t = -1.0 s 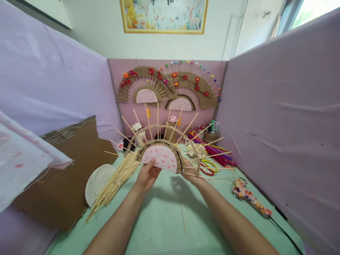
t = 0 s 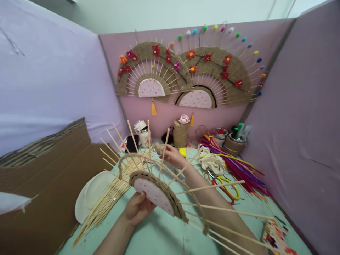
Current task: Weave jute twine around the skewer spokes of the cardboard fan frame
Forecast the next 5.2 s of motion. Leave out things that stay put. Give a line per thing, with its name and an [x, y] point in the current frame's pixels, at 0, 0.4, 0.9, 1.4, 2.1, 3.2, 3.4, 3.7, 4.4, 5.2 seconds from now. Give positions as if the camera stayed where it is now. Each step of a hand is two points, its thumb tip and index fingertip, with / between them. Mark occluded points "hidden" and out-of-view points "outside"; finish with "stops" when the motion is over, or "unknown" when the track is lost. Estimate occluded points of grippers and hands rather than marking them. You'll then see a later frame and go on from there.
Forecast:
cardboard fan frame with skewer spokes: [156, 187] [152, 176] [148, 176] [134, 168] [140, 179] [145, 183] [144, 183] [143, 185] [144, 190] [143, 190]
small bundle of jute twine: [159, 149] [172, 169] [170, 186] [157, 175] [166, 183] [169, 192] [167, 193] [167, 194] [165, 188] [165, 185]
left hand: [145, 194]/[149, 187] [143, 186]/[145, 179] [138, 184]/[145, 174] [124, 177]/[129, 165] [130, 180]/[139, 176] [134, 185]/[144, 178] [133, 184]/[142, 177] [133, 186]/[143, 180] [132, 190]/[143, 185] [133, 190]/[142, 186]
right hand: [161, 153]/[160, 147] [175, 169]/[172, 171] [173, 187]/[170, 184] [213, 150]/[217, 155] [193, 165]/[191, 165] [317, 158]/[310, 164] outside [277, 157]/[265, 166] [193, 163]/[193, 170] [229, 164]/[230, 167]

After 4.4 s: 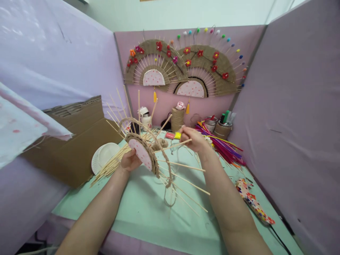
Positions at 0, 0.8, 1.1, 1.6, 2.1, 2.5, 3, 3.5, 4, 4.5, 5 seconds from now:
right hand: [181, 127]/[181, 134] [207, 128]/[208, 130] [169, 147]/[168, 135] [240, 116]/[232, 120] [206, 129]/[207, 134] [165, 152]/[164, 139] [244, 114]/[238, 121] [188, 136]/[184, 128] [174, 144]/[173, 148] [250, 125]/[249, 127] [179, 139]/[179, 133]

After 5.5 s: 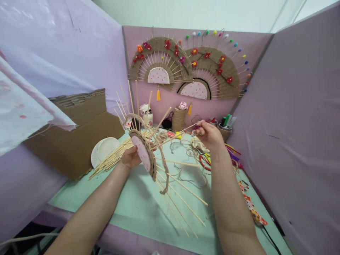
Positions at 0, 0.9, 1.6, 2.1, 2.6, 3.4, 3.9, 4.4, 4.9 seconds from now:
cardboard fan frame with skewer spokes: [144, 150] [154, 150] [154, 145] [154, 144] [154, 145] [151, 145] [150, 143] stops
small bundle of jute twine: [158, 142] [168, 137] [167, 147] stops
left hand: [137, 147]/[148, 146] [144, 146]/[151, 143] [145, 143]/[150, 139] [145, 143]/[149, 141] [146, 142]/[150, 141] [143, 141]/[147, 137] [142, 140]/[145, 136] stops
right hand: [200, 121]/[197, 127] [170, 139]/[170, 135] [172, 130]/[170, 127] [180, 130]/[178, 132] [189, 135]/[186, 133] [197, 128]/[195, 127] [180, 143]/[177, 143] [189, 139]/[186, 139] [191, 134]/[190, 135]

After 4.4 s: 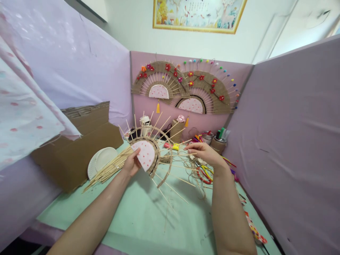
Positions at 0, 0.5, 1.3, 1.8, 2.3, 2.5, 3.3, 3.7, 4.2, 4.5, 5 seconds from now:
cardboard fan frame with skewer spokes: [149, 152] [149, 151] [148, 150] [146, 147] [155, 137] [154, 132] [150, 136] [150, 136] [151, 134] [155, 131] [156, 113]
left hand: [141, 150]/[145, 146] [140, 150]/[143, 147] [139, 149]/[142, 144] [138, 147]/[140, 143] [148, 137]/[150, 134] [149, 132]/[150, 128] [144, 138]/[145, 133] [145, 139]/[146, 134] [144, 137]/[145, 132] [148, 134]/[149, 128] [149, 117]/[151, 112]
right hand: [187, 151]/[184, 150] [189, 146]/[188, 147] [185, 158]/[183, 158] [180, 160]/[177, 159] [198, 151]/[194, 149] [205, 144]/[202, 146] [202, 147]/[201, 148] [202, 150]/[201, 151] [193, 156]/[191, 157] [185, 160]/[184, 163] [202, 145]/[197, 142]

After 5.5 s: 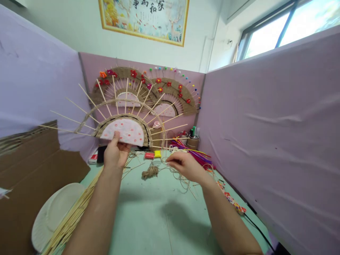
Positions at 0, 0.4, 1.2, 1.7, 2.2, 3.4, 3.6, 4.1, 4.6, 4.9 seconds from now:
cardboard fan frame with skewer spokes: [125, 126] [142, 132] [144, 132] [147, 136] [147, 139] [137, 146] [136, 154] [131, 155] [126, 153] [123, 154]
small bundle of jute twine: [150, 172] [151, 173] [151, 175] [156, 177] hidden hidden [157, 168] [154, 171] [152, 172] [151, 173]
left hand: [118, 132]/[117, 128] [134, 136]/[133, 130] [136, 138]/[136, 134] [157, 144]/[161, 141] [163, 151]/[168, 147] [151, 158]/[157, 154] [149, 165]/[155, 161] [144, 167]/[150, 163] [141, 166]/[146, 164] [139, 166]/[143, 163]
right hand: [169, 163]/[167, 165] [167, 170]/[166, 170] [180, 156]/[185, 152] [184, 160]/[188, 157] [185, 163]/[186, 158] [171, 170]/[171, 174] [169, 175]/[172, 179] [168, 176]/[175, 181] [173, 178]/[173, 177] [176, 174]/[178, 165]

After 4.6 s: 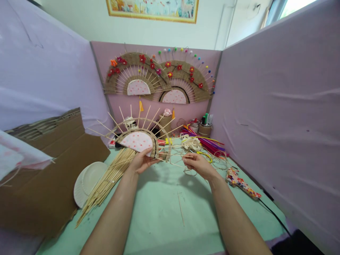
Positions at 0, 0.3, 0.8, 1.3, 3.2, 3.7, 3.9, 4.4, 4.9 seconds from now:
cardboard fan frame with skewer spokes: [138, 137] [136, 137] [140, 138] [157, 142] [159, 156] [159, 157] stops
small bundle of jute twine: [163, 154] [162, 155] [163, 153] hidden hidden hidden hidden [169, 151] [166, 151]
left hand: [152, 149]/[157, 147] [151, 149]/[154, 146] [154, 150]/[157, 147] [167, 154]/[174, 153] [172, 165]/[182, 162] [172, 165]/[183, 161] [171, 166]/[182, 162] [170, 170]/[178, 167] [169, 173]/[175, 172]
right hand: [183, 160]/[183, 160] [186, 157]/[188, 149] [192, 156]/[194, 152] [184, 154]/[184, 155] unknown

